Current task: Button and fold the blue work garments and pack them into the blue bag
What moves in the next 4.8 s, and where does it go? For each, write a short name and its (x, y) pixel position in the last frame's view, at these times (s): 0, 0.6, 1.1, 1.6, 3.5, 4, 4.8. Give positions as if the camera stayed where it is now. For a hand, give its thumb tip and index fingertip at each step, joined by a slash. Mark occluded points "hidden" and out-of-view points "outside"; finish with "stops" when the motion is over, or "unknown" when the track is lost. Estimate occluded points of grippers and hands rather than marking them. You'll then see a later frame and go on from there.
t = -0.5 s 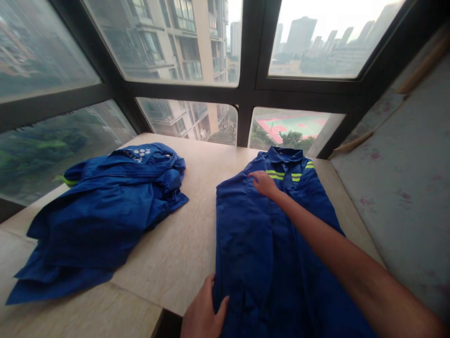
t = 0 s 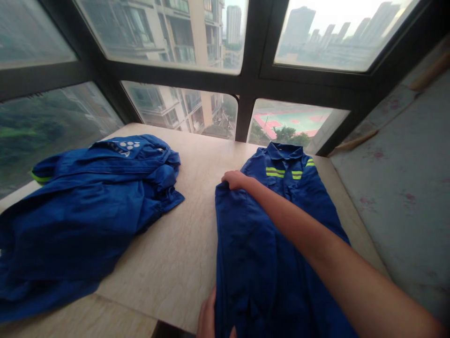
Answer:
blue work jacket with yellow stripes: (280, 244) (291, 249) (288, 252) (286, 250) (259, 237) stops
right hand: (231, 186)/(222, 185) (298, 184)/(289, 180) (277, 182)/(273, 179) (281, 185)/(275, 181) (243, 211)/(244, 191) (329, 332)/(320, 305) outside

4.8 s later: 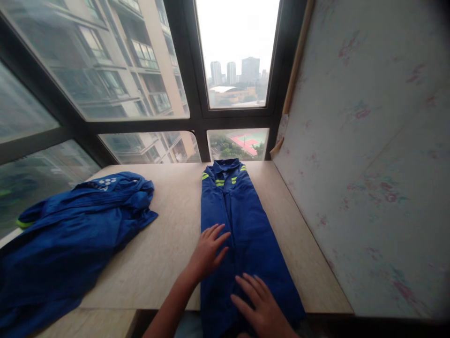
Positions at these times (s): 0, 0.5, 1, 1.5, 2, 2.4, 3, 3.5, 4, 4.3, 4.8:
blue work jacket with yellow stripes: (238, 244) (242, 240) (240, 232) (238, 221) (237, 221) (236, 223) (237, 228) (237, 226) (237, 235) (235, 241) (234, 238)
left hand: (225, 247)/(231, 234) (237, 243)/(241, 227) (214, 243)/(219, 239) (199, 220)/(208, 226) (210, 220)/(210, 213) (200, 230)/(203, 235) (200, 250)/(196, 237) (224, 220)/(225, 207) (221, 232)/(221, 216) (226, 227)/(229, 215) (232, 214)/(228, 204)
right hand: (240, 326)/(233, 299) (240, 314)/(230, 307) (231, 229)/(219, 226) (257, 208)/(260, 201) (263, 210)/(264, 204) (274, 230)/(272, 226) (272, 245)/(274, 233) (249, 215)/(247, 204) (248, 225)/(245, 212) (239, 211)/(236, 209) (236, 207)/(230, 199)

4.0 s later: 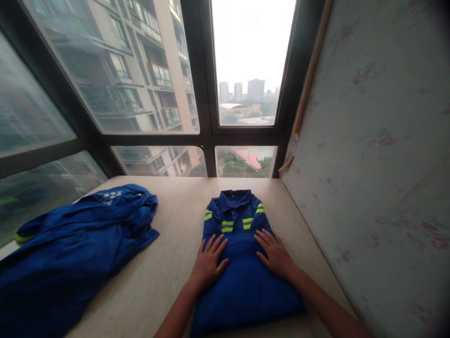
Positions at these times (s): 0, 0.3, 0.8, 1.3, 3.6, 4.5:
blue work jacket with yellow stripes: (243, 263) (241, 271) (241, 267) (241, 267) (238, 229) (237, 238)
left hand: (227, 261)/(228, 241) (234, 255)/(236, 239) (239, 238)/(235, 226) (239, 237)/(235, 225) unknown
right hand: (258, 254)/(253, 237) (247, 236)/(244, 233) (243, 229)/(237, 220) (243, 230)/(237, 223) (272, 223)/(268, 229) (269, 240)/(270, 228)

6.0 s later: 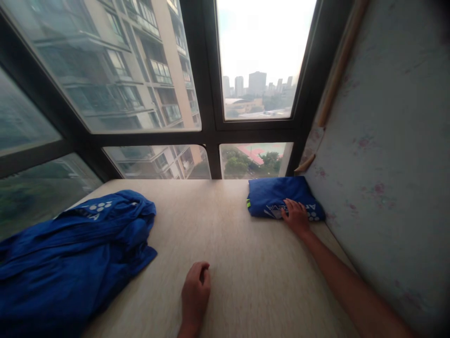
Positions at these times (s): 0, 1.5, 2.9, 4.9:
blue work jacket with yellow stripes: (79, 252) (56, 279) hidden (255, 282)
left hand: (206, 270)/(209, 268) (99, 253)/(85, 241) unknown
right hand: (283, 208)/(284, 201) (285, 240)/(284, 231) (284, 238)/(283, 229) (336, 263)/(329, 243)

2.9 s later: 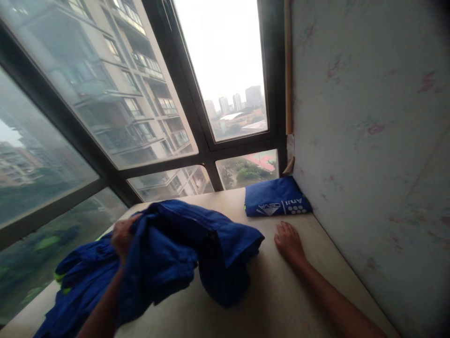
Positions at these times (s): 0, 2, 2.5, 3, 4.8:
blue work jacket with yellow stripes: hidden (250, 284) (261, 291) (253, 306) (201, 271)
right hand: (278, 235)/(278, 227) (311, 245)/(310, 232) (311, 247)/(316, 230) (274, 275)/(271, 254) (210, 158)/(209, 142)

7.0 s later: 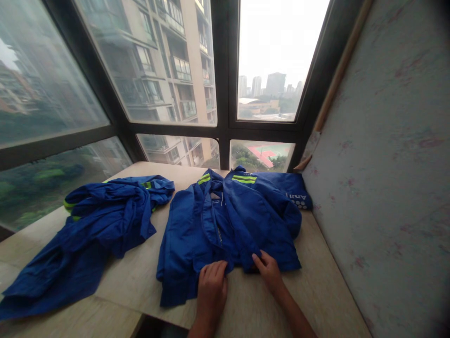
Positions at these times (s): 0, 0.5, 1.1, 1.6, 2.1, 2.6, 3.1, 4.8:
left hand: (220, 276)/(228, 263) (223, 275)/(229, 266) (221, 279)/(229, 273) (221, 277)/(229, 272) (225, 278)/(231, 275) (225, 279)/(230, 276) (227, 281)/(231, 281) (198, 230)/(201, 226)
right hand: (252, 255)/(250, 258) (257, 255)/(253, 248) (258, 251)/(260, 245) (238, 271)/(231, 269) (239, 270)/(234, 270) (239, 273)/(232, 271) (236, 276)/(230, 276) unknown

